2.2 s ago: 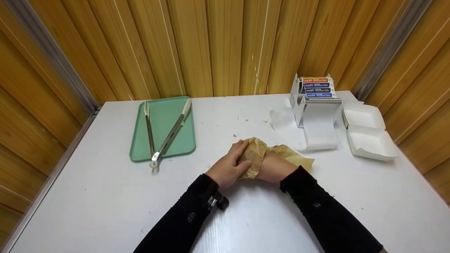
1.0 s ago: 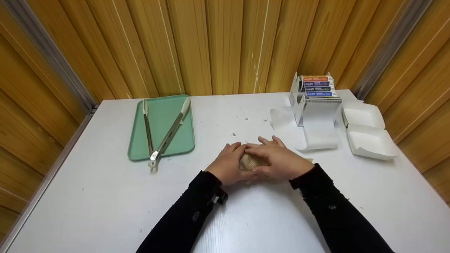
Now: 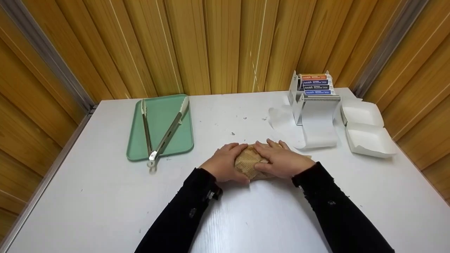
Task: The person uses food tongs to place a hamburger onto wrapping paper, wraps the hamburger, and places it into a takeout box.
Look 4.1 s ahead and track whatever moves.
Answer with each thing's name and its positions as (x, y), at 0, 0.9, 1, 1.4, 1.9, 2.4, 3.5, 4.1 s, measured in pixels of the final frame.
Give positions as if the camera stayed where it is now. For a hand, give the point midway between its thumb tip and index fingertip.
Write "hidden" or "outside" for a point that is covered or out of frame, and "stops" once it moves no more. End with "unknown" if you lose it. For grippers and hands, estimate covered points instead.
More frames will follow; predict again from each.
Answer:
hamburger wrapped in brown paper: (250, 162) (249, 162) (250, 162) (256, 163) (264, 160) (266, 160) (261, 153) (254, 147)
left hand: (253, 165) (246, 164) (246, 163) (258, 168) (257, 170) (255, 168) (247, 161) (243, 155)
right hand: (259, 158) (253, 162) (253, 162) (257, 158) (284, 151) (291, 152) (277, 150) (269, 149)

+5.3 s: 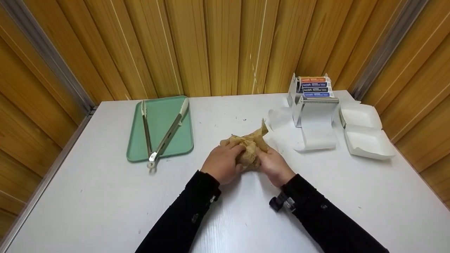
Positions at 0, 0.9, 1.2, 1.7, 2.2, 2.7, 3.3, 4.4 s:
hamburger wrapped in brown paper: (248, 150) (241, 150) (242, 153) (238, 152) (238, 152) (237, 154) (235, 149) (245, 154)
left hand: (248, 159) (241, 150) (240, 151) (234, 145) (233, 145) (233, 146) (249, 157) (260, 171)
right hand: (258, 148) (248, 150) (248, 151) (242, 154) (239, 155) (240, 162) (240, 156) unknown

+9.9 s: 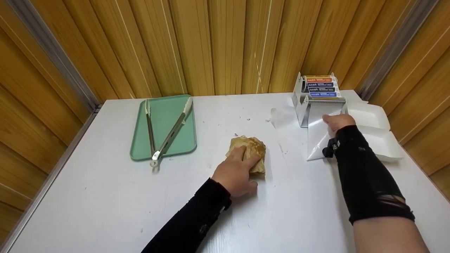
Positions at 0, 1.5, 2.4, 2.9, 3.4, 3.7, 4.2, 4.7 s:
yellow sticker label: hidden (319, 101) (318, 100) (324, 96) (336, 91) (342, 89) (306, 98) (258, 117)
right hand: (337, 120) (325, 105) (327, 103) (331, 99) (341, 94) (347, 92) (308, 101) (265, 125)

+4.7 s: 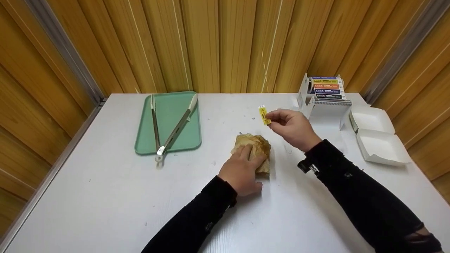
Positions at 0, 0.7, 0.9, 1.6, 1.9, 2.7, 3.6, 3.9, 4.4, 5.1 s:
yellow sticker label: (264, 115) (241, 131) (239, 134) (238, 134) (238, 142) (234, 143) (233, 145) (232, 145) (232, 146) (236, 144)
right hand: (272, 124) (249, 134) (247, 137) (247, 137) (245, 142) (243, 149) (246, 149) (246, 147) (247, 146) (254, 149)

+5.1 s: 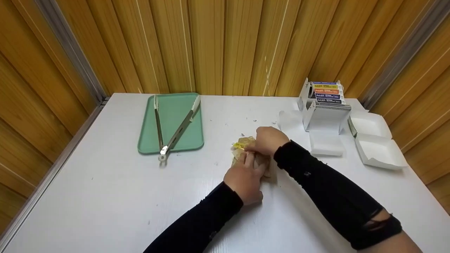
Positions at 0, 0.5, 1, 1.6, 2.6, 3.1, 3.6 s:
hamburger wrapped in brown paper: (253, 156) (255, 156) (257, 158) (257, 158) (252, 154) (232, 151) (228, 152)
white clamshell takeout box: (375, 139) (375, 139) (375, 139) (375, 139) (376, 138) (381, 138) (387, 124)
yellow sticker label: (239, 145) (243, 146) (251, 149) (254, 148) hidden hidden hidden
left hand: (267, 179) (263, 176) (257, 158) (258, 157) (258, 162) (237, 159) (234, 159)
right hand: (256, 150) (260, 150) (260, 152) (260, 145) (374, 147) (373, 152) (371, 138)

